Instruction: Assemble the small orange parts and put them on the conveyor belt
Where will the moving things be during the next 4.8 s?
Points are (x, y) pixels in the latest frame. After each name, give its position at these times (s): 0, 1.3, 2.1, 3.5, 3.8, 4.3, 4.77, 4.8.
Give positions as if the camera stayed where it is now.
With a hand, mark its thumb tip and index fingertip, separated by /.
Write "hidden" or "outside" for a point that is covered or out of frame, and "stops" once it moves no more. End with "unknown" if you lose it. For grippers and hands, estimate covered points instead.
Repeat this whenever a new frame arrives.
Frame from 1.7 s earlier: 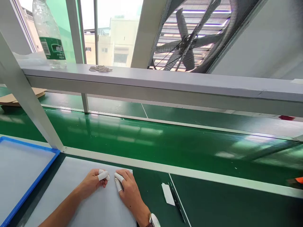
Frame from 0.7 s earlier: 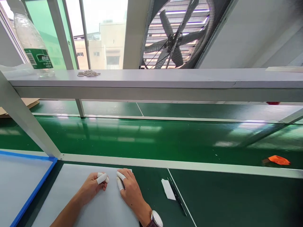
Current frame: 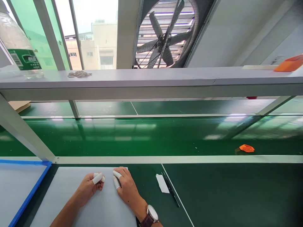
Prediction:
left hand: (103, 174)/(105, 182) (104, 179)/(102, 189) (104, 178)/(102, 191) (106, 185)/(105, 196) (108, 190)/(105, 198) (105, 198)/(108, 199) (107, 196)/(107, 199) (107, 196)/(107, 199)
right hand: (117, 176)/(112, 173) (117, 178)/(111, 173) (116, 178)/(111, 173) (116, 178)/(114, 173) (116, 178)/(112, 173) (154, 176)/(150, 167) (180, 164)/(190, 160) (179, 161)/(190, 158)

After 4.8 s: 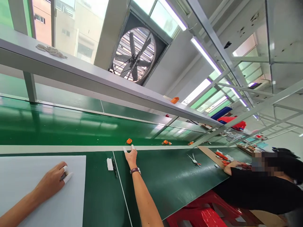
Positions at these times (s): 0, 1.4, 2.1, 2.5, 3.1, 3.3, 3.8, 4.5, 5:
small orange plastic part: (129, 141) (43, 190) (45, 185) (45, 184) (46, 184) (50, 180) (52, 177) (57, 173) (63, 172)
left hand: (61, 178)/(61, 180) (58, 186)/(65, 176) (52, 187)/(63, 178) (57, 183)/(60, 178) (57, 179)/(62, 175) (56, 179)/(64, 172) (58, 181)/(65, 172) (60, 181)/(66, 175) (58, 180)/(63, 173)
right hand: (125, 148)/(131, 146) (61, 189)/(53, 183) (65, 188)/(55, 185) (61, 188)/(56, 182) (61, 186)/(58, 180) (63, 184)/(60, 177) (61, 183)/(63, 171) (62, 181)/(62, 171) (70, 172)/(67, 167)

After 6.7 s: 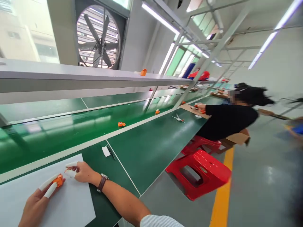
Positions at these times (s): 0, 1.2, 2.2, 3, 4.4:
small orange plastic part: (59, 181) (55, 180) (54, 179) (50, 182) (21, 154)
left hand: (56, 187)/(57, 182) (62, 188)/(61, 174) (62, 184)/(65, 176) (64, 188)/(60, 177) (26, 152)/(20, 149)
right hand: (66, 175)/(64, 167) (64, 181)/(63, 170) (64, 181)/(62, 173) (65, 181)/(63, 172) (64, 182)/(60, 179)

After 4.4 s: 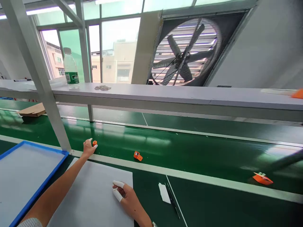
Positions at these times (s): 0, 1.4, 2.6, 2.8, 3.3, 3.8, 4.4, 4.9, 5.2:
small orange plastic part: (95, 143) (32, 133) stops
small orange plastic part: (138, 156) (104, 187) (99, 175) (100, 173) (106, 169) (105, 166) (109, 171) (112, 160) (102, 147)
left hand: (97, 143)/(95, 139) (112, 194)/(116, 187) (111, 187)/(115, 181) (111, 187)/(114, 181) (112, 190)/(116, 184) (109, 183)/(113, 179) (111, 188)/(110, 177) (110, 161)/(108, 155) (104, 145)/(101, 142)
right hand: (114, 190)/(112, 183) (115, 187)/(114, 178) (113, 192)/(111, 186) (113, 191)/(113, 181) (112, 190)/(112, 181) (120, 186)/(115, 180) (120, 188)/(114, 182) stops

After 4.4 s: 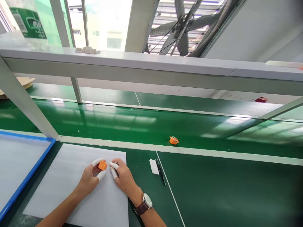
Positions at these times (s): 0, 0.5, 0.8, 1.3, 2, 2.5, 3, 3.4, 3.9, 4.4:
small orange plastic part: (102, 165) (105, 149) (93, 133) (37, 132) stops
small orange plastic part: (174, 141) (174, 141) (174, 141) (174, 141) (147, 141) (90, 192) (91, 180) (93, 175) (97, 171) (99, 171)
left hand: (105, 170)/(104, 160) (103, 145)/(101, 138) (95, 129)/(91, 125) (107, 173)/(113, 169) (106, 177)/(110, 178) (102, 172)/(107, 168) (103, 177)/(109, 170) (103, 173)/(107, 169) (104, 170)/(107, 162) (106, 173)/(108, 163)
right hand: (114, 168)/(108, 164) (114, 168)/(109, 166) (115, 168)/(110, 167) (115, 170)/(110, 166) (145, 140)/(147, 134) (105, 180)/(97, 167) (110, 176)/(103, 174) (108, 178)/(104, 170) (111, 173)/(107, 167) (109, 173)/(107, 164)

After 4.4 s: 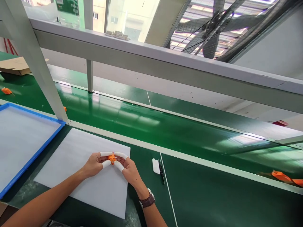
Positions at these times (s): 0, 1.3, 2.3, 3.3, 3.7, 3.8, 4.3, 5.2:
small orange plastic part: (112, 158) (115, 155) (116, 156) (111, 150) (105, 118) (103, 117) (88, 112) (88, 112)
left hand: (112, 162)/(115, 154) (112, 158)/(115, 153) (112, 158)/(115, 154) (110, 152)/(108, 144) (107, 119)/(104, 115) (106, 118)/(102, 113) (114, 156)/(116, 157) (110, 162)/(107, 169)

